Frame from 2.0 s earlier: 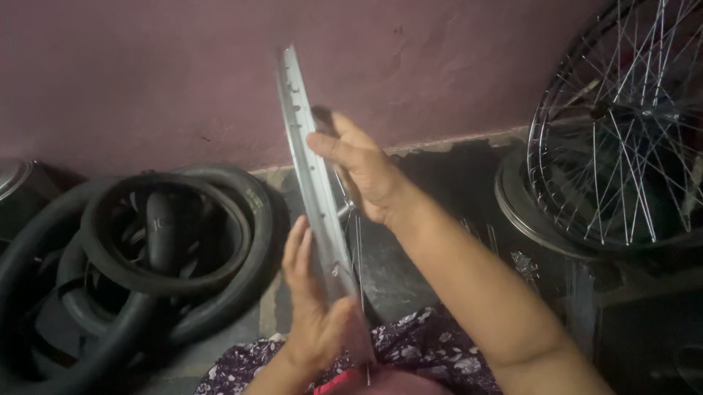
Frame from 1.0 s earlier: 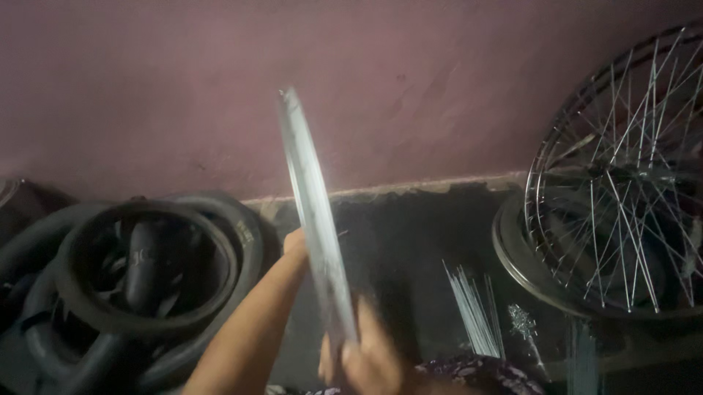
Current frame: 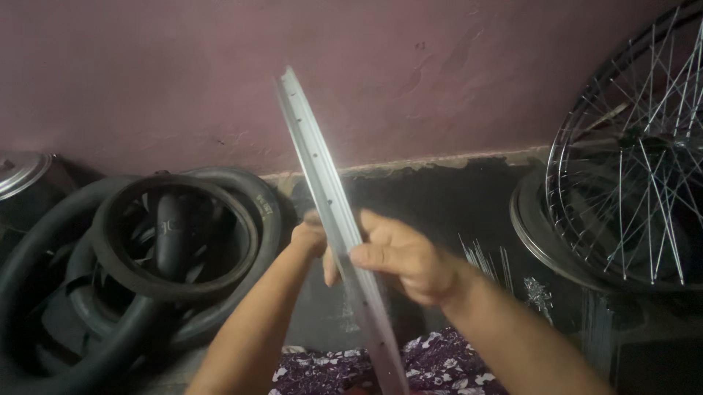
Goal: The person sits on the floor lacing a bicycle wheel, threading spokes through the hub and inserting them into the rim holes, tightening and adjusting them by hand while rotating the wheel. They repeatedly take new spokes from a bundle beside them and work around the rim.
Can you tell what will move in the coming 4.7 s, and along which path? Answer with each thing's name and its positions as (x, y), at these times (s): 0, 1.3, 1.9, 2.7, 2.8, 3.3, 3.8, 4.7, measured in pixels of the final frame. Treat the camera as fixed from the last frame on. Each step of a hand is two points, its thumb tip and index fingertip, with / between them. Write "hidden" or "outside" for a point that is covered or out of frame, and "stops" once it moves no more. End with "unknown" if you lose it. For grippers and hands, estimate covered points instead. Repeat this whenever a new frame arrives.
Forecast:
silver bicycle rim with hub: (341, 230) (334, 216) (344, 198) (266, 195) (274, 193) (283, 209) (273, 195) (267, 200)
left hand: (346, 246)/(337, 234) (362, 230)/(358, 232) (345, 217)/(344, 220) (332, 204)/(327, 206) (328, 208)/(328, 206) (331, 211)/(323, 218) (323, 210)/(319, 213) (320, 219)/(319, 219)
right hand: (359, 244)/(320, 222) (372, 249)/(376, 192) (324, 347)/(313, 326) (343, 315)/(346, 313) (342, 302)/(344, 299) (371, 313)/(355, 308) (520, 318)/(528, 309) (470, 310)/(475, 304)

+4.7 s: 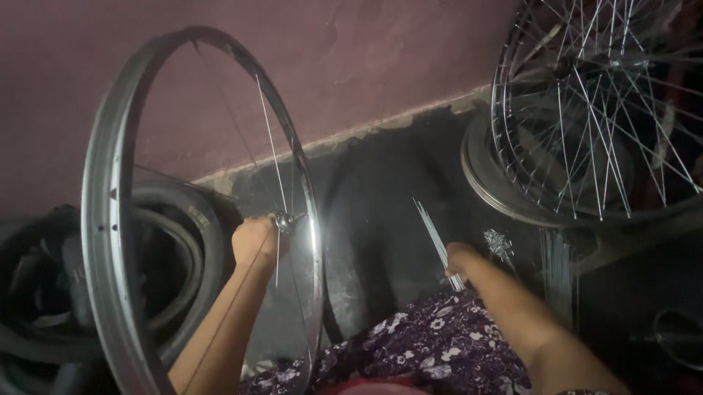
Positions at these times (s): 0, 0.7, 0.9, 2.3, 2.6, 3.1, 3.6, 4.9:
silver bicycle rim with hub: (207, 219) (214, 220) (221, 226) (247, 222) (251, 219) (250, 219) (245, 221) (245, 217)
single metal spoke: hidden (461, 250) (438, 199) (324, 270) (328, 265) (329, 266) (299, 281) (203, 279)
left hand: (272, 225)/(271, 224) (274, 228)/(275, 223) (273, 223)/(275, 225) (275, 217)/(276, 219) (282, 216)/(280, 219) (278, 222)/(279, 219) (283, 283)/(250, 266) (131, 321)/(128, 313)
right hand: (447, 277)/(451, 268) (452, 239)/(452, 241) (435, 216)/(433, 213) (322, 226)/(321, 213) (299, 211)/(292, 200) (300, 210)/(290, 211) (301, 208)/(296, 212) (299, 206)/(296, 205)

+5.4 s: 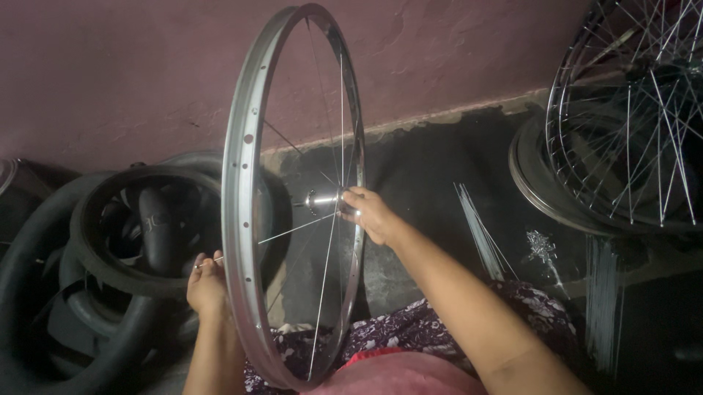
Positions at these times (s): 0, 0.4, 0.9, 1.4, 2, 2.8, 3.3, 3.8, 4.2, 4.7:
silver bicycle rim with hub: (294, 199) (297, 200) (302, 203) (307, 202) (302, 203) (314, 200) (320, 204) (314, 204) (330, 206) (339, 205)
single metal spoke: (267, 240) (273, 234) (284, 229) (361, 202) (391, 200) (438, 204) (356, 218) hidden hidden hidden
left hand: (206, 258)/(202, 250) (211, 256)/(206, 247) (227, 244)/(224, 235) (308, 225)/(298, 217) (334, 209)/(337, 199) (341, 204)/(347, 198) (345, 208)/(348, 204) (348, 209)/(343, 202) (344, 198)/(345, 204) (359, 195)/(367, 200)
right hand: (346, 193)/(338, 192) (347, 195)/(345, 190) (348, 195)/(342, 196) (356, 195)/(348, 194) (352, 203)/(351, 190) (440, 203)/(436, 203) (376, 234)/(371, 231) (319, 215)/(305, 188) (328, 188)/(344, 204) (340, 186)/(337, 182)

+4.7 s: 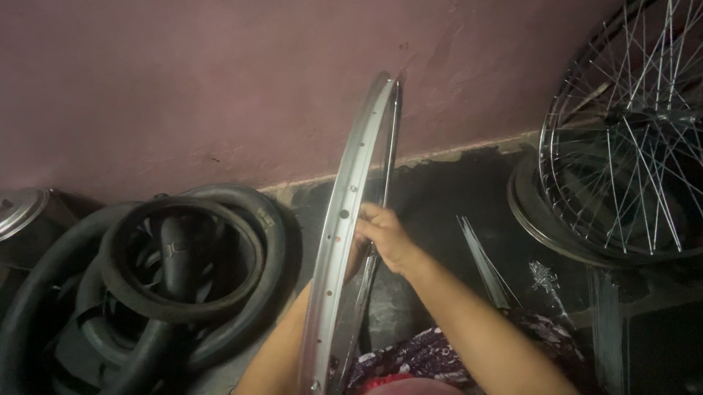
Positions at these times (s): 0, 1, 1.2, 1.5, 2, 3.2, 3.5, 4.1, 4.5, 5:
silver bicycle rim with hub: (349, 236) (358, 233) (339, 232) (322, 237) (324, 240) (292, 223) (287, 221) (308, 232) (303, 233) (316, 232)
single metal spoke: hidden (366, 211) (352, 210) (337, 233) (332, 237) (291, 258) (281, 264) (306, 260) (301, 262) (306, 267)
left hand: (369, 226)/(376, 231) (347, 294)/(334, 223) (319, 328)/(306, 262) (320, 374)/(294, 323) (308, 293)/(316, 227) (223, 337)/(233, 284) (218, 346)/(219, 295) (250, 324)/(251, 268) (242, 332)/(242, 273) (258, 338)/(264, 273)
right hand: (352, 217)/(350, 214) (360, 201)/(356, 192) (355, 205)/(350, 201) (341, 234)/(336, 235) (340, 244)/(334, 247) (558, 300)/(562, 292) (536, 298)/(542, 294) (541, 291)/(550, 296) (516, 271)/(516, 253) (363, 290)/(357, 253)

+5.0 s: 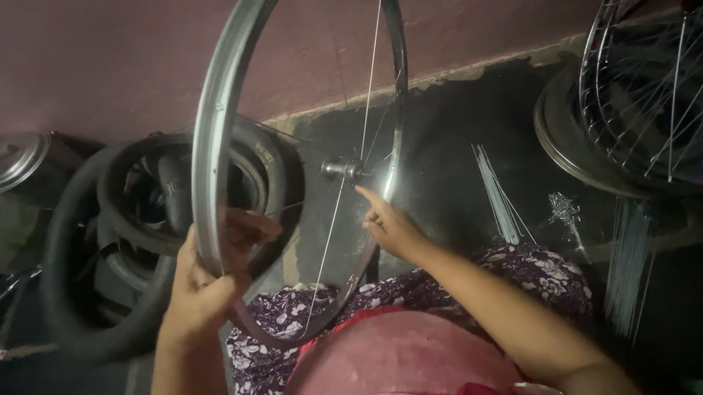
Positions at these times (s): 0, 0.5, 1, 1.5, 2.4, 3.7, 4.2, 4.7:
silver bicycle rim with hub: (301, 167) (309, 165) (310, 165) (319, 159) (384, 145) (370, 158) (376, 157) (376, 157)
small spoke nipple: hidden hidden hidden hidden hidden (504, 213) (392, 166) (394, 164)
left hand: (242, 277)/(248, 213) (250, 280)/(259, 211) (249, 282)/(261, 219) (276, 254)/(285, 204) (395, 184)/(413, 184) (392, 166)/(407, 161) (400, 166)/(412, 156) (405, 163)/(418, 155)
right hand: (368, 225)/(361, 188) (366, 221)/(361, 180) (366, 217)/(358, 173) (386, 223)/(382, 212) (426, 320)/(428, 306) (510, 221)/(509, 211) (408, 168)/(396, 150) (407, 169)/(404, 152)

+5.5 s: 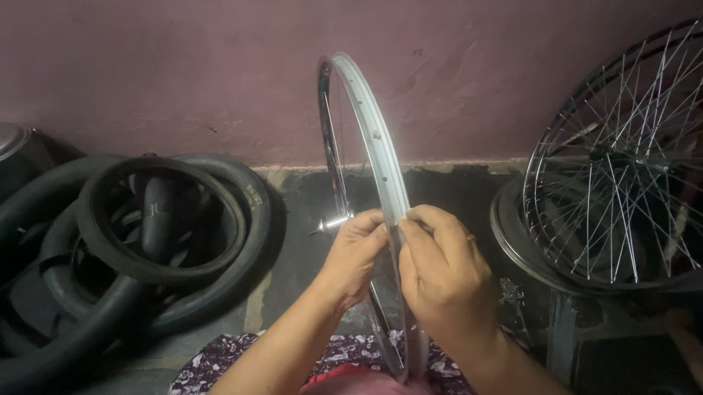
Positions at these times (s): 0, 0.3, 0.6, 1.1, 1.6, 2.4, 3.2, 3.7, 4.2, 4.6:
small spoke nipple: (399, 224) (399, 222) (399, 223) (395, 228) (391, 229) (394, 237) (389, 235) (387, 239) (386, 238) (382, 242)
left hand: (390, 226)/(401, 222) (395, 225)/(406, 218) (396, 227)/(407, 223) (389, 227)/(404, 220) (383, 229)/(398, 216) (381, 239)/(394, 223) (382, 229)/(399, 231) (375, 237)/(389, 223) (375, 235)/(393, 230) (378, 239)/(389, 237)
right hand: (408, 240)/(405, 221) (408, 243)/(406, 220) (405, 246)/(402, 222) (409, 254)/(398, 224) (405, 259)/(392, 228) (409, 338)/(441, 297) (400, 350)/(440, 325) (398, 353)/(438, 329) (398, 354)/(438, 334) (395, 355)/(433, 333)

